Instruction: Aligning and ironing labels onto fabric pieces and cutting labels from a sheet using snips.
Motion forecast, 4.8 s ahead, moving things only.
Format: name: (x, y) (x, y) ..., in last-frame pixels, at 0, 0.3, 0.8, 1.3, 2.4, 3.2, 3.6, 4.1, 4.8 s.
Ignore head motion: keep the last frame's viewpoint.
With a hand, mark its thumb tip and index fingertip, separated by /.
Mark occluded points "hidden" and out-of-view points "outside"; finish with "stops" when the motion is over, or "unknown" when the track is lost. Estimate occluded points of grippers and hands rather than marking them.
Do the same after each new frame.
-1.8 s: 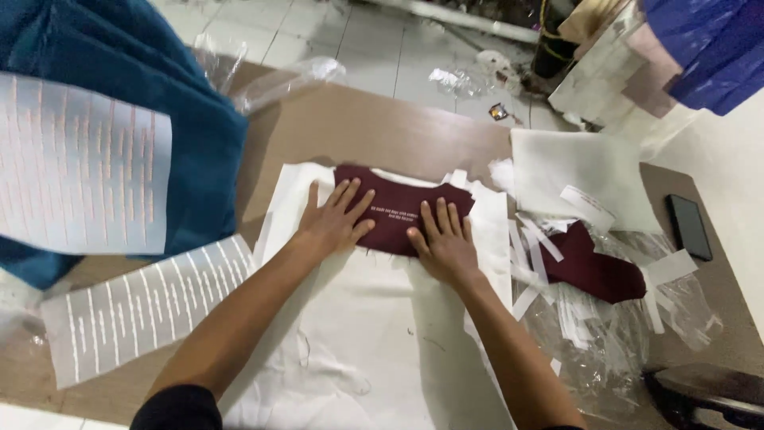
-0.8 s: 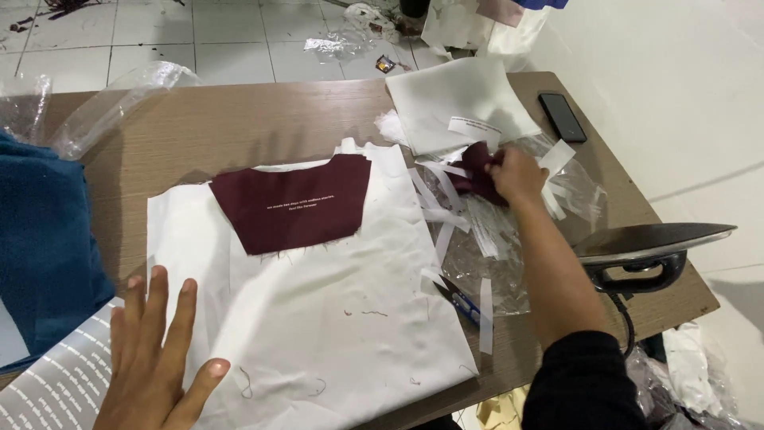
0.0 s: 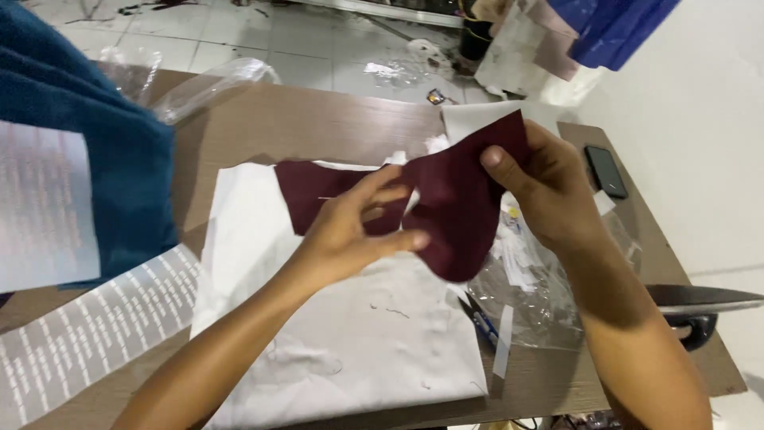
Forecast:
maroon fabric piece: (460, 201) (435, 220) (343, 289) (355, 291) (355, 297) (357, 313) (354, 316) (360, 311) (360, 311)
left hand: (422, 240)/(398, 165) (423, 229)/(435, 202) (405, 267)/(408, 259) (338, 275)/(326, 266) (331, 374)/(323, 325) (338, 403)/(321, 336) (337, 397)/(322, 334) (335, 392)/(324, 336) (337, 389)/(329, 340)
right hand: (489, 155)/(480, 142) (487, 168)/(481, 146) (439, 255)/(433, 250) (402, 266)/(402, 253) (403, 350)/(394, 311) (400, 350)/(404, 325) (405, 345)/(409, 325) (407, 343)/(411, 324) (415, 347)/(421, 327)

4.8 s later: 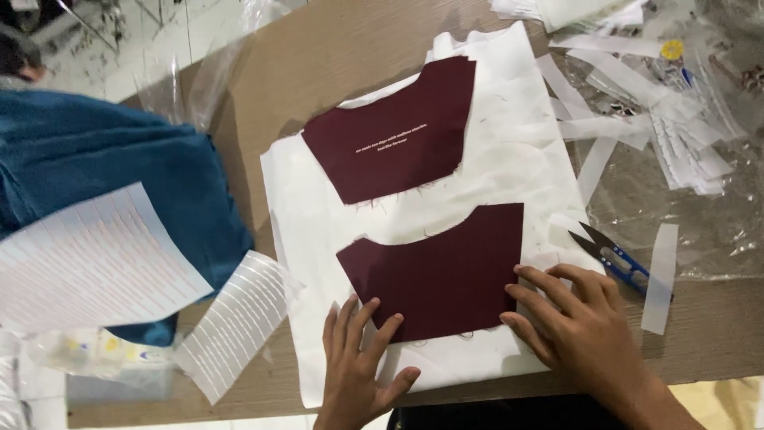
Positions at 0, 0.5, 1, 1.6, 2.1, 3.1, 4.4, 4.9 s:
translucent text label strip: hidden hidden hidden (698, 137) (513, 271) (462, 292) (433, 281) (419, 287)
left hand: (420, 367)/(401, 317) (418, 365)/(402, 317) (409, 362)/(392, 311) (399, 356)/(385, 308) (511, 356)/(489, 285) (438, 298)/(443, 287) (338, 297)/(335, 284) (374, 317)/(365, 301)
right hand: (504, 315)/(509, 288) (549, 289)/(561, 260) (645, 182)/(685, 154) (695, 160)/(708, 159) (574, 275)/(595, 259) (513, 298)/(514, 288) (468, 282)/(471, 277) (454, 282)/(457, 278)

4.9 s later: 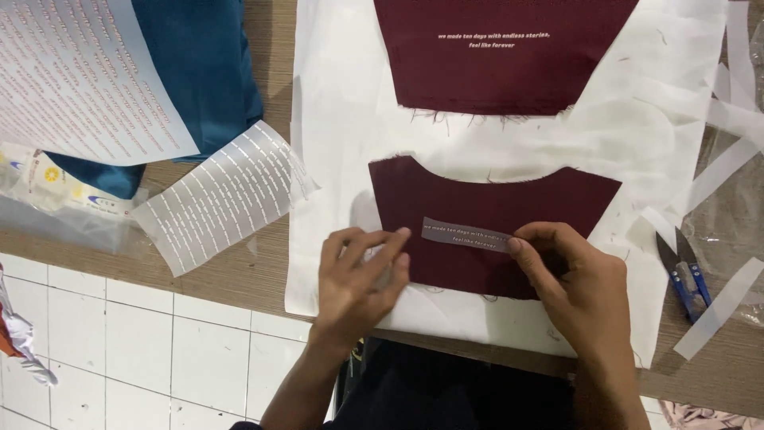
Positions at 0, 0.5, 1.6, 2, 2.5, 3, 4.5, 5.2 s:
left hand: (407, 254)/(405, 234) (430, 270)/(433, 234) (430, 266)/(435, 230) (429, 266)/(434, 230) (430, 266)/(434, 229) (430, 268)/(434, 231) (427, 267)/(435, 231) (423, 267)/(435, 231)
right hand: (515, 246)/(517, 242) (518, 245)/(526, 239) (521, 258)/(531, 247) (519, 259)/(530, 246) (520, 259)/(532, 245) (521, 261)/(531, 246) stops

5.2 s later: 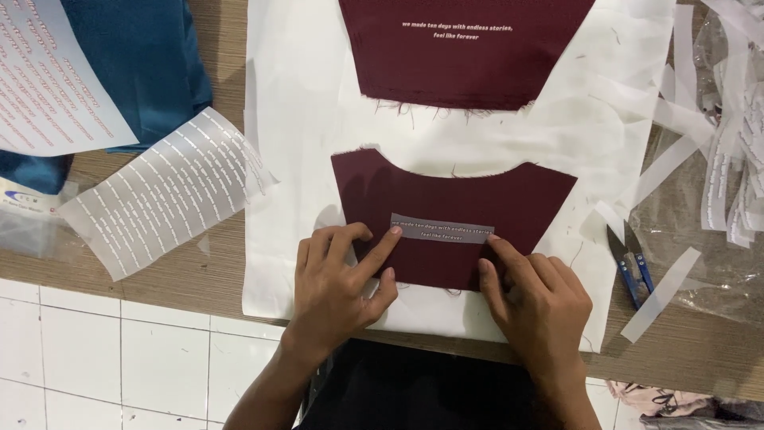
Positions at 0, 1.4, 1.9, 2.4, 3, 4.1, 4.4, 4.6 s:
left hand: (386, 265)/(398, 228) (286, 264)/(266, 256) (217, 268)/(238, 289) (199, 275)/(225, 295) (198, 271)/(214, 296) stops
right hand: (487, 255)/(492, 239) (654, 286)/(649, 309) unknown

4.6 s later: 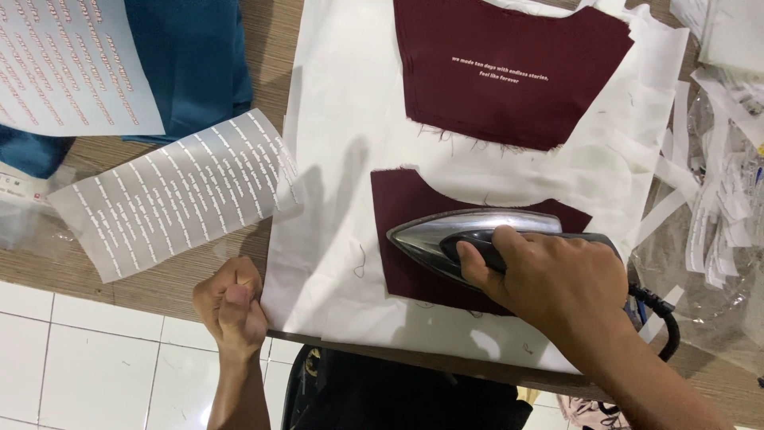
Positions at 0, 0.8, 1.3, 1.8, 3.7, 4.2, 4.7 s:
black and silver clothes iron: (499, 245) (501, 254) (522, 263) (491, 258) hidden hidden hidden
left hand: (239, 282)/(239, 308) (241, 280)/(252, 305) (247, 277)/(259, 299) (249, 274)/(263, 300) (264, 282)/(270, 301) (281, 274)/(278, 296) (388, 318)/(386, 282)
right hand: (465, 242)/(526, 278) (470, 255)/(514, 261) (509, 248)/(550, 260) (456, 263)/(499, 245) unknown

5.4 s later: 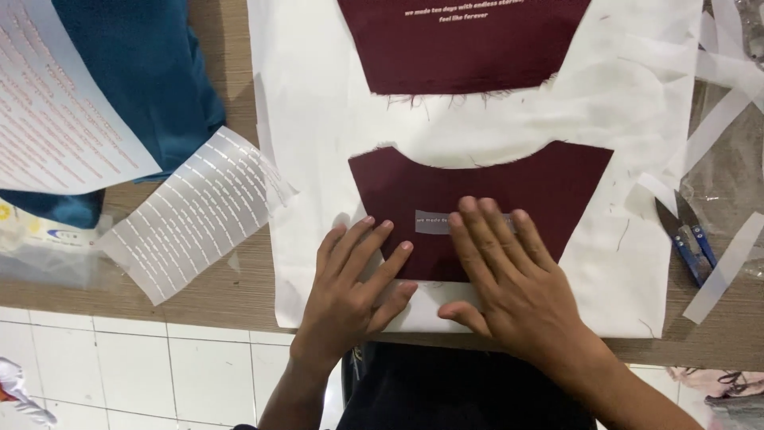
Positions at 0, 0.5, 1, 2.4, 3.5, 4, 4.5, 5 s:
left hand: (415, 282)/(410, 246) (409, 280)/(403, 247) (510, 320)/(522, 240) (485, 297)/(442, 212) (495, 347)/(484, 246) (467, 318)/(451, 233) (468, 317)/(466, 242) (497, 308)/(483, 234)
right hand: (434, 317)/(451, 219) (429, 301)/(437, 213) (556, 250)/(580, 199) (537, 249)/(569, 194) (507, 307)/(536, 224) (465, 316)/(477, 233) (471, 302)/(484, 231) (509, 293)/(537, 224)

